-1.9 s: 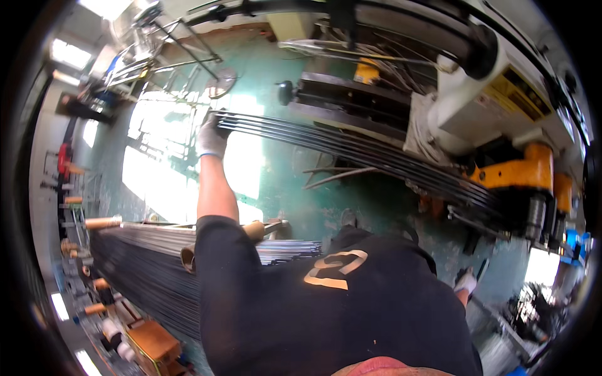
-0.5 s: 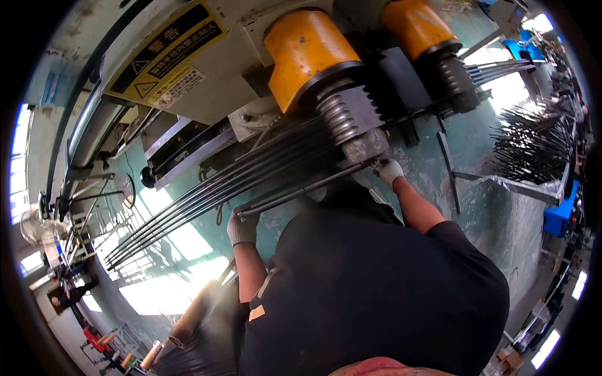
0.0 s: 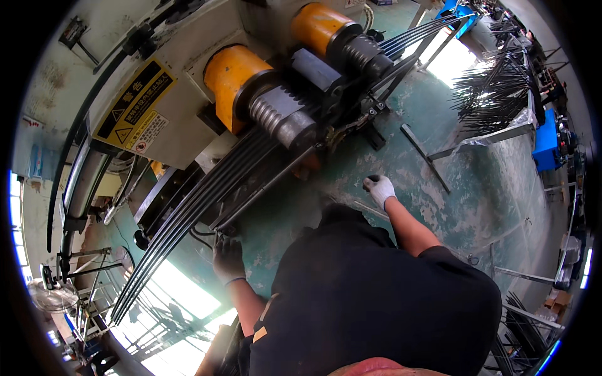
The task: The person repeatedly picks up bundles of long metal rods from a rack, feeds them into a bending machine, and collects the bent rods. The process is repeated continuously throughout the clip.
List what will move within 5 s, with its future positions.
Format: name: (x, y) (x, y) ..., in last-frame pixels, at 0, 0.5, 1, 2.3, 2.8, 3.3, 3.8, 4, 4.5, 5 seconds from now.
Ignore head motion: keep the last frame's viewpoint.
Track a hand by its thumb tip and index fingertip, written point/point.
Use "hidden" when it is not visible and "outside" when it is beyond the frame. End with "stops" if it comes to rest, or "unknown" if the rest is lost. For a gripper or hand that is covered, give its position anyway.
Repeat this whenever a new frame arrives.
bundle of black metal rods: (268, 146) (316, 103) (332, 87) (342, 78) (346, 79) (341, 82) (335, 100) (330, 101) (324, 98) (316, 123)
left hand: (234, 250)/(233, 243) (142, 262)/(144, 240) (53, 227)/(54, 210) outside unknown
right hand: (365, 180)/(367, 183) (343, 94)/(338, 92) (326, 73)/(322, 73) (325, 77)/(326, 69) (328, 75)/(329, 70) (324, 76)/(325, 72) (323, 88)/(321, 83) (320, 88)/(318, 82) (327, 96)/(318, 84) (317, 106)/(308, 90)

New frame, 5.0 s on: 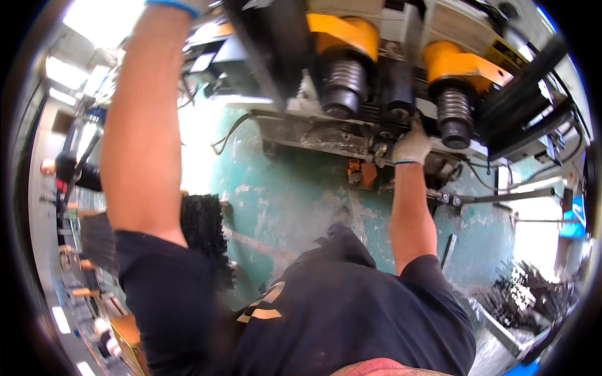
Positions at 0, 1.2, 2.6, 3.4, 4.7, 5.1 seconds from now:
bundle of black metal rods: (381, 120) outside hidden hidden hidden hidden
bundle of black metal rods: hidden hidden hidden hidden (158, 263) (170, 268)
left hand: outside outside (193, 363)/(193, 360) (159, 299)/(159, 296) (151, 255)/(153, 251) (140, 252)/(143, 250)
right hand: (412, 132)/(419, 115) (159, 326)/(159, 304) (155, 246)/(152, 229) (151, 240)/(154, 227) (196, 286)/(197, 276) (321, 311)/(315, 303)

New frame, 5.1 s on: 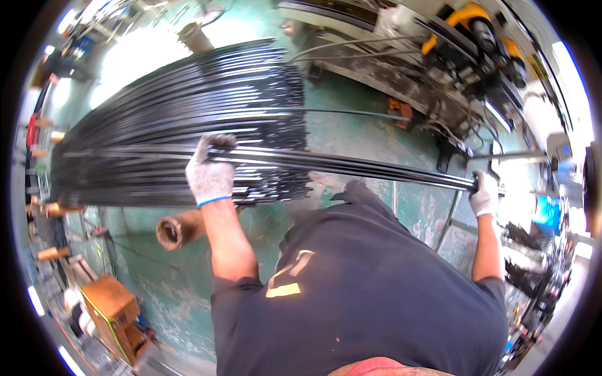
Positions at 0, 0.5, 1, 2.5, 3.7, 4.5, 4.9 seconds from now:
bundle of black metal rods: (282, 158) (370, 101) (393, 17) (454, 43) (445, 46) (442, 37) (408, 21)
left hand: (202, 139)/(209, 136) (319, 49)/(332, 51) (435, 19)/(431, 23) outside outside outside outside
right hand: (476, 182)/(475, 173) (411, 117)/(405, 111) (412, 114)/(413, 104) (506, 87)/(501, 86) (488, 76)/(487, 75) (493, 79)/(488, 79) (493, 89)/(491, 95)

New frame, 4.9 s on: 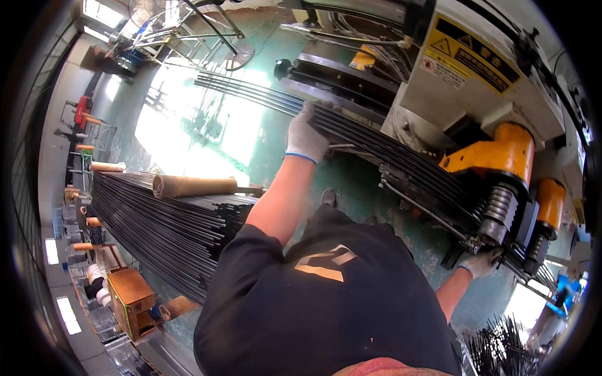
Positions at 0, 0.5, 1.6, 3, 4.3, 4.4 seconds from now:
bundle of black metal rods: (395, 155) (354, 129) (397, 195) (397, 195) (475, 198) (475, 198)
left hand: (307, 102)/(319, 101) (200, 79)/(208, 75) (222, 116)/(235, 117) (300, 124)/(328, 128) unknown
right hand: (501, 246)/(498, 246) (445, 262)/(436, 267) (425, 253)/(423, 255) (465, 256)/(466, 253) (520, 225)/(521, 220) (520, 224)/(522, 219)

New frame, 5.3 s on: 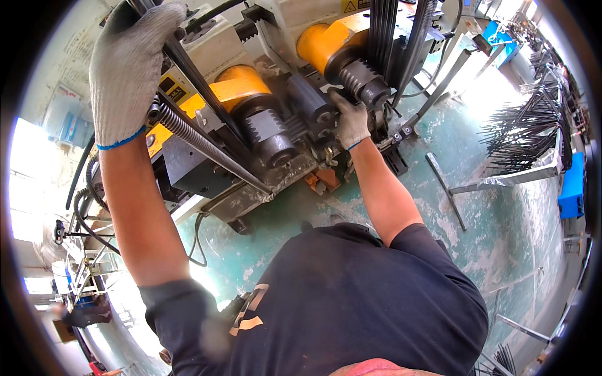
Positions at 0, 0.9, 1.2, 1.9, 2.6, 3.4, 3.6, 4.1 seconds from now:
bundle of black metal rods: (315, 127) (310, 131) (313, 134) (312, 138) (312, 139) (308, 280) (312, 327) outside
left hand: (170, 12)/(165, 17) outside/(137, 2) (146, 51)/(153, 40) (126, 61)/(129, 57) (147, 83)/(153, 79) outside outside unknown
right hand: (333, 103)/(334, 92) (331, 98)/(333, 91) (332, 110)/(331, 104) (334, 116)/(329, 106) (344, 122)/(342, 104) (302, 312)/(295, 307) outside/(302, 373) unknown

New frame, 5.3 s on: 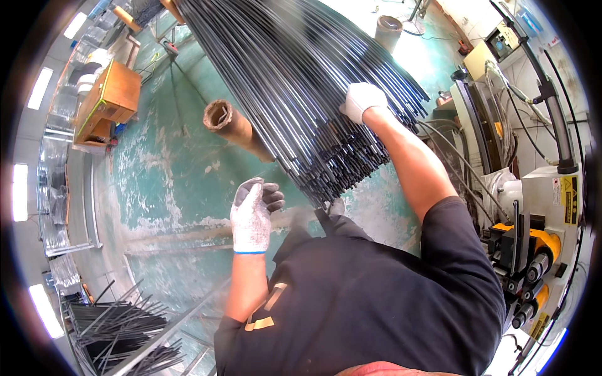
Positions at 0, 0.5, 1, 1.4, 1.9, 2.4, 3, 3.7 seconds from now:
bundle of black metal rods: hidden hidden (320, 97) (331, 139) (371, 181) (475, 234) (517, 230) (511, 238)
left hand: (255, 187)/(259, 181) (247, 158)/(250, 155) (294, 112)/(300, 115) (330, 114)/(331, 107) (362, 126)/(367, 123) (505, 176)/(505, 174) (519, 100)/(522, 105) (516, 148)/(516, 155)
right hand: (343, 106)/(355, 102) (352, 99)/(363, 101) (361, 177)/(376, 180) (394, 301)/(402, 302) (427, 312)/(430, 311) (462, 291)/(465, 285) (497, 300)/(497, 300) (504, 290)/(505, 290)

